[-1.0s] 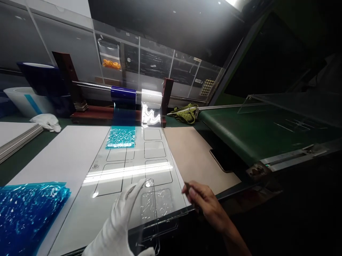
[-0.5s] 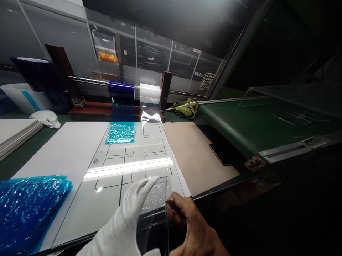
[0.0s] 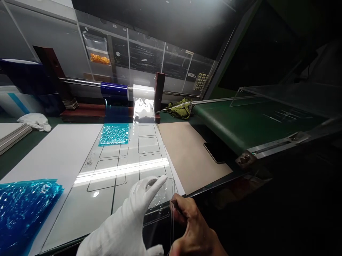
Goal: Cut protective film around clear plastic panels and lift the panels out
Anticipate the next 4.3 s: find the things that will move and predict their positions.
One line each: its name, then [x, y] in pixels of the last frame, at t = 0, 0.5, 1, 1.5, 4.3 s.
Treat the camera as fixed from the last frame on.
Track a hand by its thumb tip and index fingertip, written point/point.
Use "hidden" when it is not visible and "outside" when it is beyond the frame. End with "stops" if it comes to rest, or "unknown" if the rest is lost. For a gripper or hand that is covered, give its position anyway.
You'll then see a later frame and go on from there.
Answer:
clear plastic panel: [170, 217] [173, 209] [122, 194] [131, 192] [145, 167]
silver utility knife: [176, 206] [187, 210] [200, 167] [187, 163] [187, 163]
left hand: [161, 244]/[163, 179] [165, 222]/[166, 169] [105, 208]/[139, 183] [97, 188]/[154, 175] unknown
right hand: outside/[171, 219] [171, 248]/[185, 220] [184, 164]/[187, 156] [136, 219]/[134, 162] [154, 160]/[153, 151]

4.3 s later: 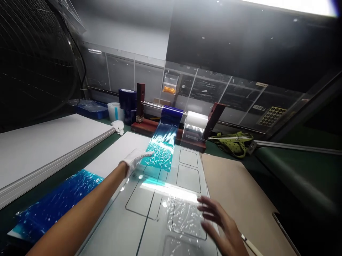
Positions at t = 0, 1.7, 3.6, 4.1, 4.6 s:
clear plastic panel: [183, 248] [183, 248] [142, 177] [144, 184] [143, 192]
silver utility knife: [251, 246] outside outside outside [191, 252]
right hand: [203, 216]/[200, 196] [260, 245]/[261, 254] outside unknown

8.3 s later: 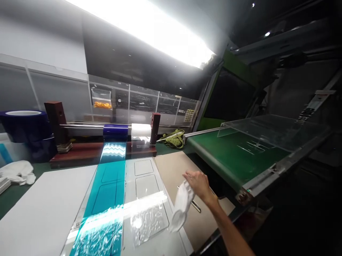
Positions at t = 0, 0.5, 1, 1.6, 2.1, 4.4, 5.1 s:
white glove: [181, 206] hidden hidden [192, 196] stops
green dotted cloth bag: [174, 139] [175, 139] [174, 148] [174, 167] [175, 166] [181, 169] [180, 172]
yellow blade case: hidden hidden hidden hidden hidden [202, 166] [163, 235]
small yellow cap: hidden hidden hidden hidden hidden [211, 167] [166, 222]
right hand: [183, 178]/[185, 185] [164, 142]/[165, 140] [178, 149]/[179, 155] [190, 169]/[190, 168] [192, 164]/[192, 163] [208, 168]/[206, 167] [184, 222]/[174, 212]

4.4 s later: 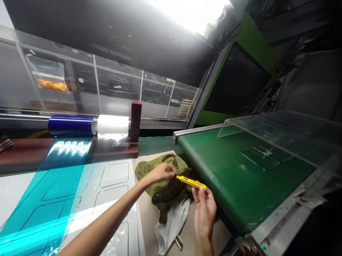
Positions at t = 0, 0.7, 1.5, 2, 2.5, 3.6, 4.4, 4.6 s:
silver utility knife: [178, 243] [178, 243] hidden hidden [187, 229] outside outside outside
white glove: [172, 224] [172, 224] [172, 224] [172, 224] [173, 223] [175, 246] stops
yellow blade case: [191, 183] outside hidden hidden hidden outside hidden hidden
small yellow cap: [204, 187] hidden outside outside stops
right hand: [199, 187]/[196, 183] outside outside [170, 239]/[174, 231] [183, 237]/[187, 249] unknown

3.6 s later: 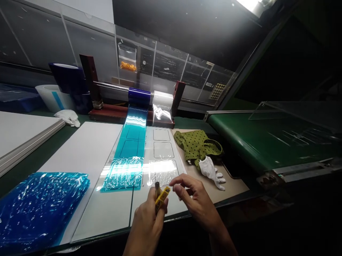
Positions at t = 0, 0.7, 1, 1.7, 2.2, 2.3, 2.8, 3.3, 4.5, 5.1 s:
silver utility knife: [157, 193] [160, 206] [159, 205] [160, 204] [163, 201] [163, 201] [166, 201] [166, 200] [159, 198] [166, 198]
yellow blade case: [162, 197] [164, 205] [163, 204] [163, 205] [167, 201] [168, 201] [170, 201] [170, 201] [163, 201] [159, 191]
thin metal blade: hidden [173, 192] [173, 190] hidden hidden hidden [179, 192] [179, 193] [192, 170] [200, 189]
left hand: [167, 195]/[164, 190] [169, 201]/[167, 214] [168, 200]/[166, 217] [169, 201]/[164, 214] [172, 197]/[166, 211] [172, 196]/[167, 211] [176, 195]/[170, 210] [176, 195]/[171, 209] [174, 205]/[166, 202] [171, 190]/[167, 189]
right hand: [174, 184]/[170, 188] [173, 181]/[176, 191] [177, 173]/[174, 185] [167, 192]/[172, 201] [175, 188]/[176, 194] [175, 191]/[176, 195] [184, 179]/[182, 188] [181, 184]/[184, 195] [202, 161]/[201, 173] [208, 198]/[200, 195]

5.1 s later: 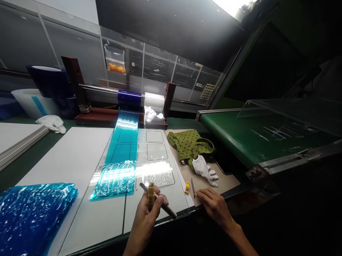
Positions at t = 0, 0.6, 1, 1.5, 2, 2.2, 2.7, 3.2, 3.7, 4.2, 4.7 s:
silver utility knife: [159, 201] [144, 198] [114, 192] [144, 198] [144, 201] [140, 202] [129, 196] [139, 218] [145, 208] [133, 209] [139, 202]
yellow blade case: [151, 195] [127, 193] [91, 188] [132, 197] [128, 192] [121, 189] [108, 189] [128, 221] [143, 222] [140, 217] [143, 213]
thin metal blade: hidden hidden hidden hidden hidden hidden [148, 217] [148, 220] [149, 225] [150, 233] [145, 223]
left hand: [163, 193]/[159, 192] [143, 187]/[149, 188] [109, 182]/[118, 176] [148, 196]/[153, 194] [141, 188]/[144, 186] [133, 183]/[137, 183] [122, 182]/[127, 178] [160, 220]/[158, 221] [158, 206]/[161, 203] [147, 198]/[146, 184] [150, 199]/[148, 184]
right hand: [201, 196]/[193, 194] [155, 209]/[144, 228] [156, 205]/[149, 206] [145, 204]/[140, 211] [155, 222]/[143, 219] [156, 226]/[143, 220] [151, 224]/[153, 210] [153, 234]/[146, 223] [155, 200]/[154, 203] [168, 237]/[166, 242] [155, 221]/[155, 227]

